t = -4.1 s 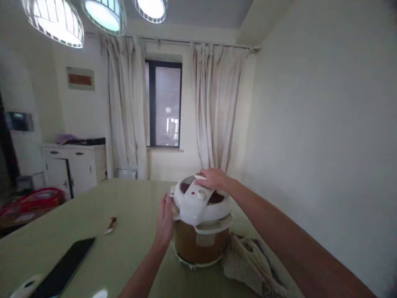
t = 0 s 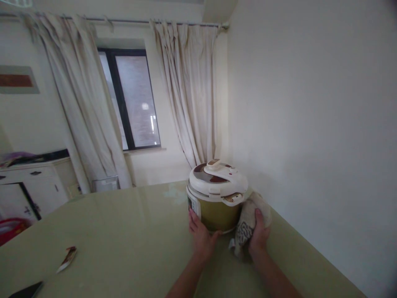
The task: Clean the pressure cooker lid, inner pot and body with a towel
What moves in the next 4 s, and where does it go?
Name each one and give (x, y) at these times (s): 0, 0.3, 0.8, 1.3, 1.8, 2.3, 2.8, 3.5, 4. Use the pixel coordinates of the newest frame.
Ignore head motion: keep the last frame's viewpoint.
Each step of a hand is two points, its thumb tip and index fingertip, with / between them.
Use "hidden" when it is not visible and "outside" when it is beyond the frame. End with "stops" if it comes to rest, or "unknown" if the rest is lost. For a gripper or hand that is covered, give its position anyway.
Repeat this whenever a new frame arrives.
green and white pressure cooker body: (217, 211) (216, 212) (216, 212) (217, 211) (212, 218) (162, 247) (158, 244) stops
white and brown pressure cooker lid: (217, 178) (217, 179) (217, 179) (217, 178) (211, 181) (160, 199) (156, 200) (157, 201) (157, 194)
beige patterned towel: (250, 222) (259, 236) (254, 235) (254, 235) (254, 235) (254, 235) (254, 235) (250, 245) (248, 245)
left hand: (215, 227)/(190, 209) (186, 233)/(189, 241) (186, 243)/(185, 227) (204, 213)/(186, 193) (196, 218)/(180, 198) (131, 249)/(128, 224) (112, 221)/(115, 204) (165, 178)/(158, 180) (163, 172)/(156, 172)
right hand: (256, 208)/(256, 207) (248, 207)/(254, 204) (253, 204)/(250, 198) (241, 183)/(231, 182) (239, 186)/(223, 188) (199, 205)/(190, 205) (226, 213)/(233, 203) (240, 225)/(241, 211) (240, 224)/(242, 211)

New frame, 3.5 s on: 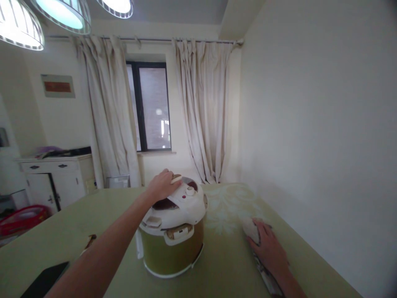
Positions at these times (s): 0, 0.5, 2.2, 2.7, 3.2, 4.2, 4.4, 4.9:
white and brown pressure cooker lid: (173, 200) (173, 194) (256, 261) (245, 271) (240, 264) (242, 275) (238, 272) (224, 265)
beige patterned towel: (263, 252) (261, 253) hidden (272, 240) (270, 240) (263, 237) (250, 239) (236, 230)
left hand: (181, 180)/(174, 181) (180, 174)/(173, 174) (278, 284)/(263, 249) (258, 282)/(248, 258) (245, 260)/(239, 239) (238, 252)/(235, 234) (245, 252)/(237, 239) (231, 240)/(227, 230)

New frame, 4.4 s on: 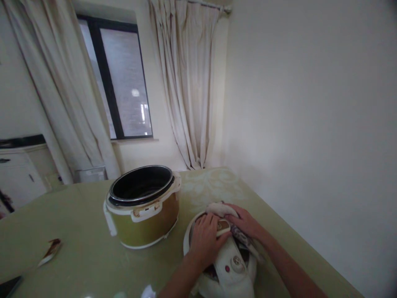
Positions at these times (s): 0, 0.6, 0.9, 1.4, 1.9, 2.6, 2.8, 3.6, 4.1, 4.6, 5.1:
white and brown pressure cooker lid: (221, 250) (208, 246) (215, 253) (217, 259) (221, 249) (216, 248) (217, 253) (219, 253) (219, 251) (215, 241) (215, 238)
beige patterned towel: (234, 224) (221, 214) (222, 215) (182, 237) (258, 240) (219, 213) (181, 246) (187, 247) (187, 232) (188, 251) (188, 251)
left hand: (228, 232)/(221, 221) (215, 222)/(211, 214) (219, 239)/(216, 219) (239, 265)/(217, 222) (221, 240)/(218, 219) (241, 273)/(232, 241) (240, 274)/(230, 240) (195, 253)/(194, 230) (199, 223)/(202, 209) (201, 240)/(202, 220) (196, 246)/(200, 227)
right hand: (229, 217)/(223, 206) (213, 208)/(206, 200) (215, 214)/(206, 211) (191, 227)/(180, 229) (247, 239)/(244, 224) (218, 210)/(207, 207) (188, 236)/(174, 243) (210, 223)/(210, 222) (206, 225)/(206, 219) (205, 214)/(205, 211) (204, 207)/(208, 210)

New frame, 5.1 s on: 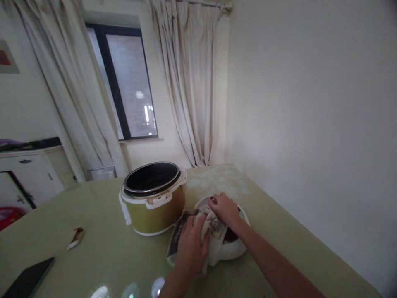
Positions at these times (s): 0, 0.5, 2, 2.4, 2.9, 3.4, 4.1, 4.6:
white and brown pressure cooker lid: (220, 228) (218, 234) (220, 226) (215, 217) (217, 221) (219, 218) (217, 219) (221, 229)
beige patterned towel: (196, 238) (191, 232) (204, 247) (202, 232) (190, 241) (202, 227) (205, 233) (189, 237)
left hand: (203, 234)/(206, 217) (201, 222)/(203, 207) (213, 268)/(222, 254) (233, 239)/(229, 223) (192, 260)/(200, 236) (241, 258)/(241, 233) (223, 264)/(224, 231) (196, 241)/(198, 217)

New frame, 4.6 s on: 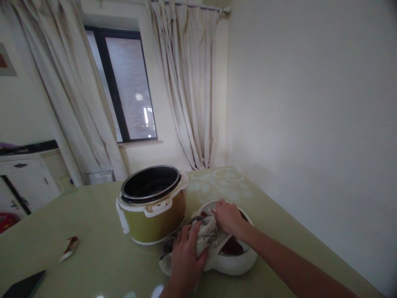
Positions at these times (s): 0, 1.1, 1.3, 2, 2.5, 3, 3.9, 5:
white and brown pressure cooker lid: (223, 236) (227, 234) (223, 231) (226, 235) (225, 233) (225, 240) (227, 263) (227, 263)
beige patterned towel: (190, 245) (196, 256) (213, 263) (226, 247) (217, 266) (203, 231) (216, 215) (215, 228)
left hand: (198, 249)/(199, 223) (210, 269)/(212, 243) (233, 289)/(234, 255) (248, 274)/(244, 251) (239, 279)/(242, 274) (214, 231)/(215, 218) (202, 191)/(200, 184) (200, 207)/(214, 205)
right hand: (214, 209)/(217, 208) (215, 210)/(215, 208) (215, 209)/(214, 209) (213, 209)/(213, 212) (211, 208)/(213, 214) (213, 200)/(212, 211) (247, 225)/(222, 212) (237, 243)/(229, 220)

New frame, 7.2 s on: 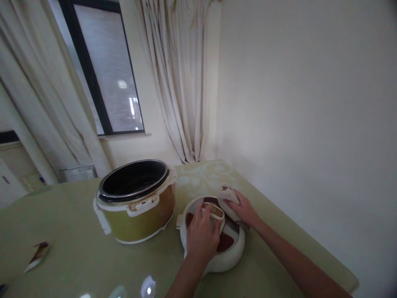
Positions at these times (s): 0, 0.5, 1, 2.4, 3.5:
white and brown pressure cooker lid: (212, 233) (212, 234) (225, 251) (209, 240) (202, 239)
beige patterned towel: (231, 204) (244, 217) (193, 210) (231, 211) (209, 197)
left hand: (215, 219)/(212, 205) (212, 227)/(216, 207) (239, 248)/(229, 217) (220, 219)/(215, 213) (211, 218)/(206, 211)
right hand: (225, 199)/(224, 192) (236, 213)/(234, 203) (196, 213)/(191, 206) (223, 209)/(222, 203) (205, 194)/(206, 190)

